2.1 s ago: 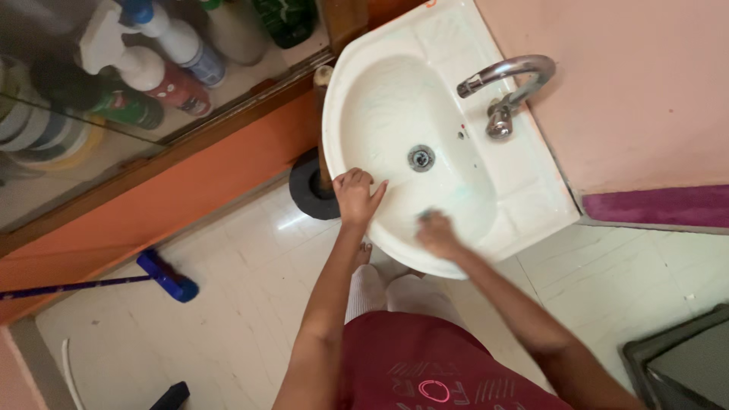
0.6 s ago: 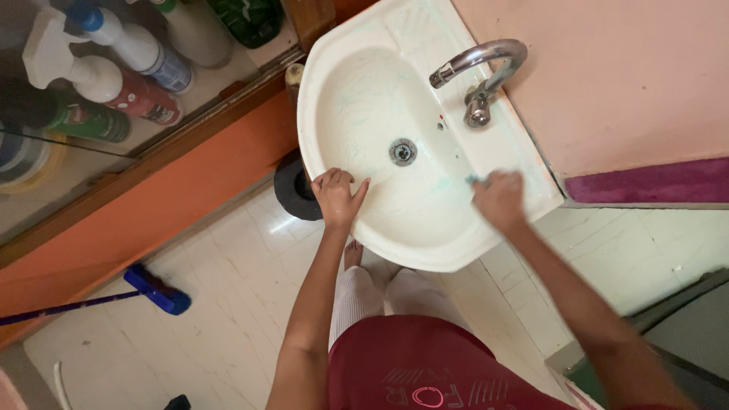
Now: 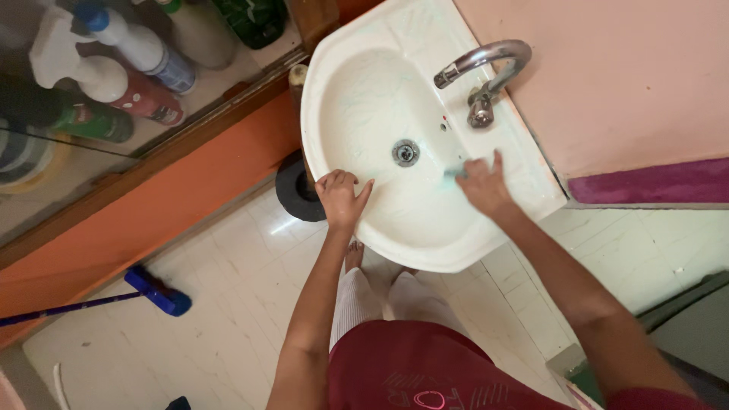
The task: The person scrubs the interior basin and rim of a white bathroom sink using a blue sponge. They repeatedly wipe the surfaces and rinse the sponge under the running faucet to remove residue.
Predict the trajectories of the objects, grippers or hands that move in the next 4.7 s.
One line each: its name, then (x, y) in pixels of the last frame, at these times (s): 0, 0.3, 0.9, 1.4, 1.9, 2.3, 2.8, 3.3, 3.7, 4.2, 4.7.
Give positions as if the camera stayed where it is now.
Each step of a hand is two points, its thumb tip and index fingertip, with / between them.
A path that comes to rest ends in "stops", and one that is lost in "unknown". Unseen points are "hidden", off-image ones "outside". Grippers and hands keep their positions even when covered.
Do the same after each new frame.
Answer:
blue-green scrub sponge: (454, 174) (456, 157) (435, 199) (407, 236) (356, 224) (395, 241) (395, 220) (348, 208) (420, 235) (345, 197) (455, 207)
left hand: (370, 182)/(355, 184) (370, 181)/(354, 183) (370, 181)/(354, 185) (368, 181)/(351, 184) (356, 177)/(350, 180) (333, 175)/(321, 168) (343, 189)/(309, 156) (342, 154)/(292, 143) (314, 135)/(313, 154) (317, 135)/(308, 154) (323, 137)/(308, 153)
right hand: (463, 184)/(461, 181) (466, 173)/(455, 162) (447, 197)/(444, 188) (414, 247)/(420, 234) (356, 247)/(361, 230) (386, 265)/(401, 241) (397, 228)/(403, 222) (343, 219)/(354, 198) (409, 264)/(422, 231) (342, 209)/(344, 194) (441, 222)/(445, 212)

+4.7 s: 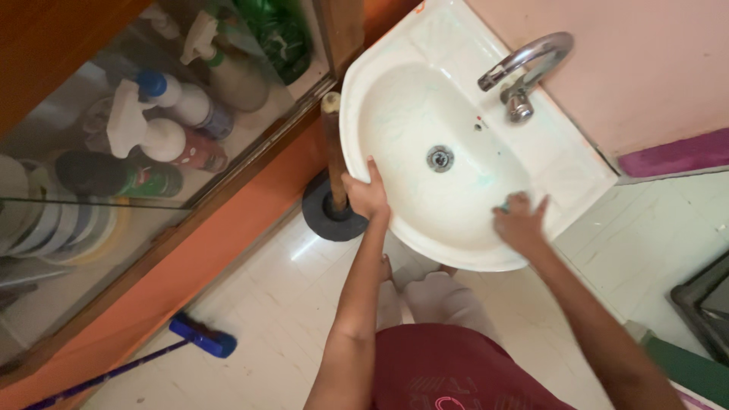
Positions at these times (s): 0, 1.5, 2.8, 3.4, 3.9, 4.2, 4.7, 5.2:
blue-green scrub sponge: (506, 206) (440, 231) (384, 188) (355, 165) (387, 201) (427, 221) (467, 181) (448, 142)
left hand: (372, 158)/(356, 175) (371, 158)/(355, 174) (344, 181)/(351, 180) (297, 164)/(315, 167) (321, 163)/(329, 169) (339, 161)/(351, 171) (366, 151)/(347, 167) (378, 150)/(354, 171)
right hand: (494, 223)/(496, 213) (439, 245)/(435, 234) (377, 195)/(382, 181) (338, 194)/(348, 164) (384, 228)/(387, 203) (431, 233)/(426, 214) (460, 196)/(456, 187) (438, 182)/(440, 154)

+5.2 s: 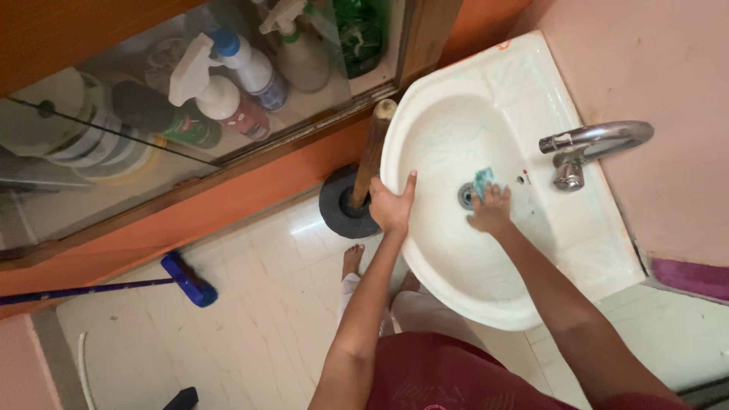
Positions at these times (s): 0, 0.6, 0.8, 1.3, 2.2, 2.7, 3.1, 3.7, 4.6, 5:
blue-green scrub sponge: (484, 181) (468, 194) (482, 194) (471, 194) (490, 193) (494, 228) (461, 235) (472, 240) (464, 230) (439, 219)
left hand: (415, 173)/(385, 184) (416, 173)/(385, 183) (418, 175)/(386, 185) (418, 173)/(385, 181) (418, 174)/(385, 178) (422, 191)/(391, 191) (434, 198)/(383, 186) (435, 208)/(393, 187) (430, 203)/(383, 186) (429, 201)/(384, 186)
right hand: (461, 217)/(472, 189) (442, 223)/(459, 201) (459, 211)/(477, 189) (480, 216)/(460, 193) (482, 190)/(493, 181) (492, 248)/(482, 236) (467, 252)/(457, 242) (480, 261)/(465, 250) (458, 252)/(450, 236) (447, 245)/(435, 220)

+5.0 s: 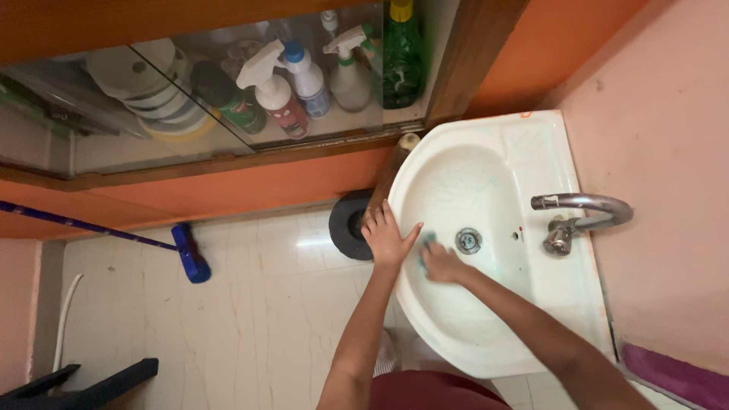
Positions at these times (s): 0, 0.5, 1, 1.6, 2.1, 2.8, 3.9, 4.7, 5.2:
blue-green scrub sponge: (427, 248) (438, 168) (482, 137) (480, 124) (534, 169) (508, 194) (478, 245) (464, 244) (485, 282)
right hand: (429, 274)/(424, 248) (399, 195)/(424, 163) (454, 178)/(475, 147) (449, 166)/(475, 131) (507, 178)/(540, 174) (504, 221)/(501, 204) (457, 268)/(469, 246) (442, 267)/(453, 244) (468, 298)/(474, 286)

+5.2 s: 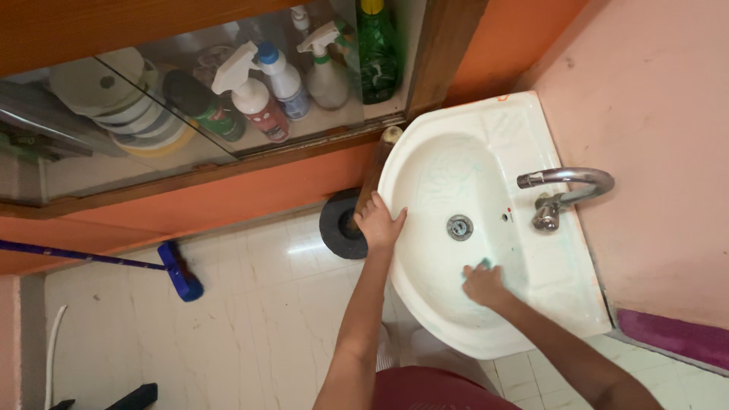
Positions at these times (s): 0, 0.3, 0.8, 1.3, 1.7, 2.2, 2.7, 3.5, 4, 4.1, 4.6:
blue-green scrub sponge: (480, 268) (416, 283) (419, 282) (480, 259) (448, 297) (424, 299) (424, 269) (468, 279) (467, 275) (459, 267) (428, 245)
left hand: (406, 210)/(373, 193) (404, 209)/(371, 192) (405, 213)/(372, 190) (409, 224)/(393, 195) (412, 223)/(393, 196) (411, 224)/(392, 203) stops
right hand: (464, 285)/(469, 272) (416, 282)/(422, 275) (418, 281)/(425, 276) (464, 278)/(468, 266) (443, 292)/(447, 278) (414, 288)/(417, 282) (414, 290)/(418, 275) (455, 289)/(450, 273) (428, 286)/(432, 264) (440, 285)/(448, 264) (431, 226)/(435, 201)

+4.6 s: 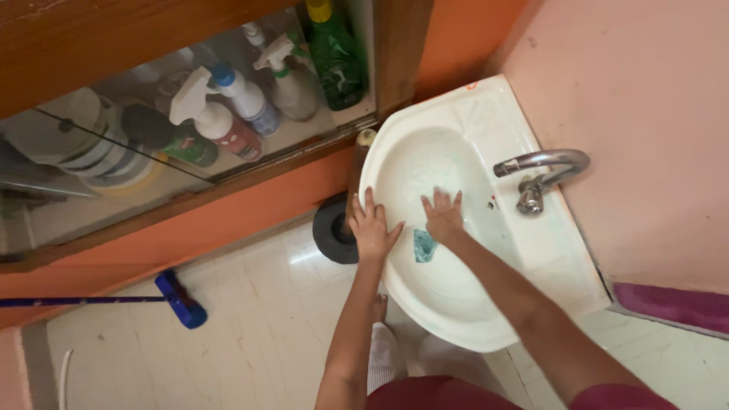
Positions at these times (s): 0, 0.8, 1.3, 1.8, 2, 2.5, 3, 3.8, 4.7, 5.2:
blue-green scrub sponge: (424, 245) (464, 213) (448, 212) (443, 220) (459, 236) (469, 200) (478, 266) (463, 252) (462, 269) (447, 251)
left hand: (401, 223)/(380, 210) (401, 223)/(380, 210) (400, 221)/(379, 207) (398, 221)/(377, 209) (400, 222)/(379, 210) (401, 224)/(380, 211) (403, 222)/(386, 209) (456, 253)/(463, 251) (463, 277)/(460, 273) (420, 244)/(429, 243)
right hand: (425, 225)/(426, 200) (445, 249)/(453, 220) (421, 237)/(435, 215) (413, 249)/(429, 224) (433, 264)/(443, 241) (469, 218)/(467, 208) (486, 270)/(483, 264) (478, 267)/(479, 250) (476, 262)/(469, 255) (483, 267)/(475, 264)

